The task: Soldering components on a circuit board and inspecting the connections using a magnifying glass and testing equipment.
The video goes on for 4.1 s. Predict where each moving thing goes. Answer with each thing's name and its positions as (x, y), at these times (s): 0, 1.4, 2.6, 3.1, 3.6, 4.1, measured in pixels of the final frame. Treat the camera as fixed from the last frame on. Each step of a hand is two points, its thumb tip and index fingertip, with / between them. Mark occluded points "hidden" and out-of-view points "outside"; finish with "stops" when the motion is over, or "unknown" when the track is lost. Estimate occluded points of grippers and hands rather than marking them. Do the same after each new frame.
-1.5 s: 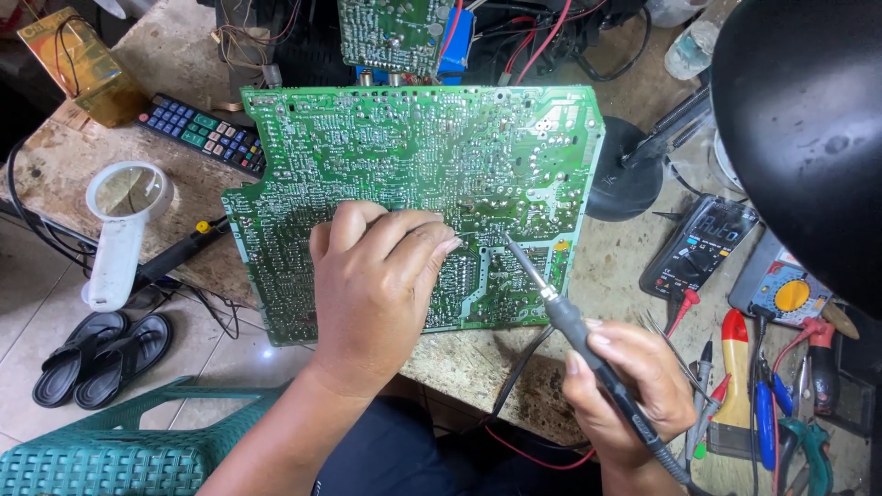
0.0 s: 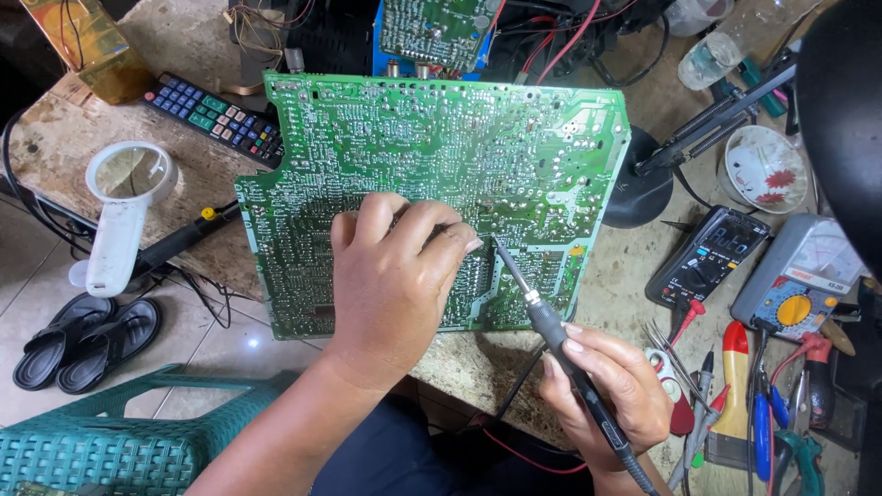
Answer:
soldering iron with gray grip: (560, 343) (565, 343) (571, 341) (584, 340) (576, 338) (577, 339)
left hand: (472, 236)/(467, 246) (450, 230)/(467, 241) (465, 225)/(470, 233) (485, 239)/(481, 246) stops
right hand: (547, 356)/(569, 346) (553, 358)/(576, 345) (560, 361)/(587, 345) (574, 359)/(598, 345) (565, 355)/(588, 342) (566, 356)/(590, 340)

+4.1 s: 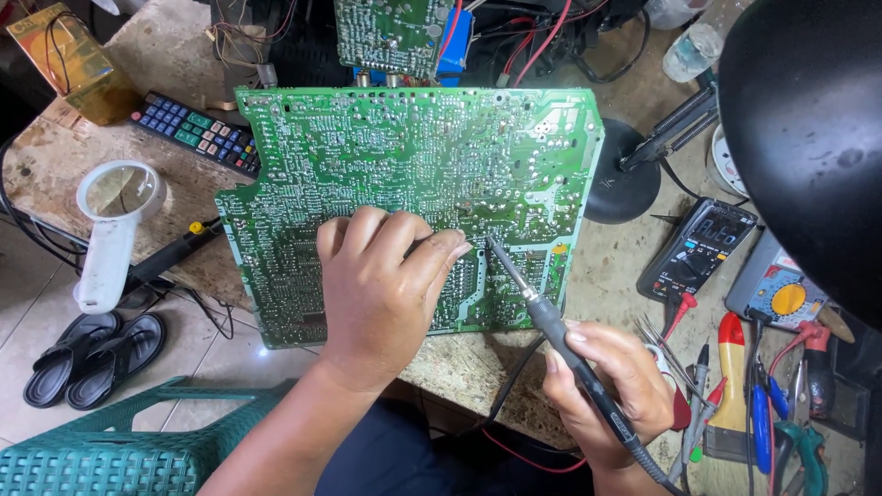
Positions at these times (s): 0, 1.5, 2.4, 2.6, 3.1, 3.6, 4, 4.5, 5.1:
soldering iron with gray grip: (560, 336) outside outside outside stops
thin solder wire: hidden (387, 454) (381, 436) (378, 425) (376, 417) stops
curved metal tweezers: (671, 358) (671, 358) (671, 358) (671, 358) (671, 358) (671, 358) (693, 346) (639, 386) (625, 384)
left hand: (460, 237)/(455, 250) (595, 481)/(576, 475) (582, 417)/(582, 396) (574, 417)/(573, 398) (569, 394)/(573, 378) (574, 413)/(575, 397) (565, 422)/(572, 401) (559, 424)/(574, 396) (557, 426)/(572, 395)
right hand: (550, 354)/(572, 337) outside outside outside (791, 460)/(799, 462) (710, 383)/(714, 363) (699, 355)/(693, 356) (643, 388)/(629, 381) (623, 383)/(614, 383)

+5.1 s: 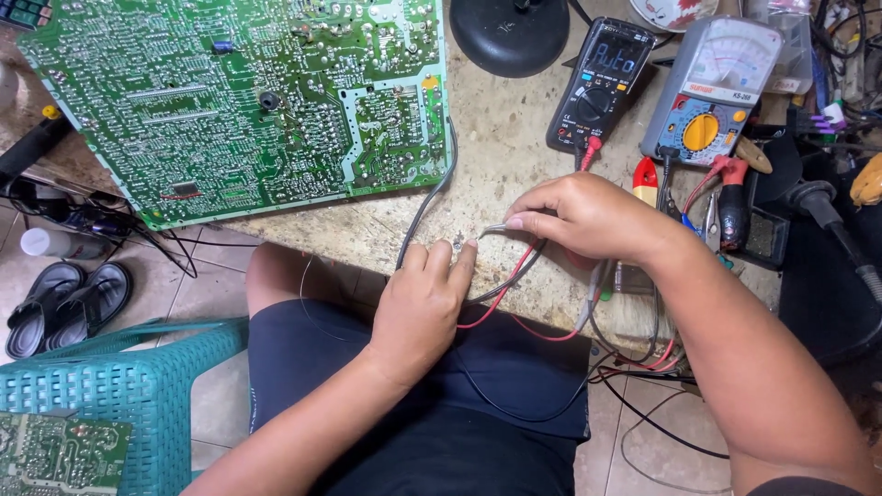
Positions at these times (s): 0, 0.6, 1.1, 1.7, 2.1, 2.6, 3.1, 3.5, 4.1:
curved metal tweezers: (515, 226) (516, 226) (519, 242) (482, 276) (416, 150) (380, 112) stops
left hand: (454, 275)/(468, 246) (454, 272)/(467, 246) (478, 250)/(470, 232) (439, 261)/(442, 258) (329, 131)/(308, 87) (274, 101)/(293, 56) (287, 102)/(304, 55) stops
right hand: (511, 223)/(508, 229) (519, 217)/(508, 222) (529, 240)/(508, 238) (478, 293)/(481, 275) (401, 156)/(405, 138) (360, 116)/(364, 100) stops

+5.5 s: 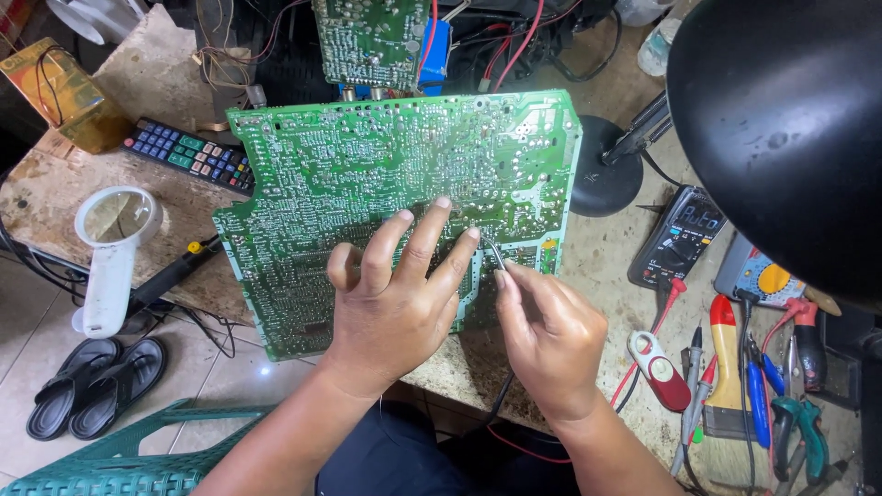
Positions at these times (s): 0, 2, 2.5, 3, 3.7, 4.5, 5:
soldering iron with gray grip: hidden hidden hidden (666, 264) (582, 308) stops
thin solder wire: (382, 413) (382, 413) outside (487, 393) (441, 238) (446, 232) (449, 232)
curved metal tweezers: (502, 266) (663, 343) (663, 343) hidden hidden hidden hidden
left hand: (452, 271)/(473, 236) (448, 485)/(434, 457) outside/(500, 483) (356, 293)/(356, 261) (426, 246)/(427, 242) (436, 241)/(439, 240) (437, 239)/(440, 239)
right hand: (502, 277)/(507, 268) outside/(876, 364) unknown

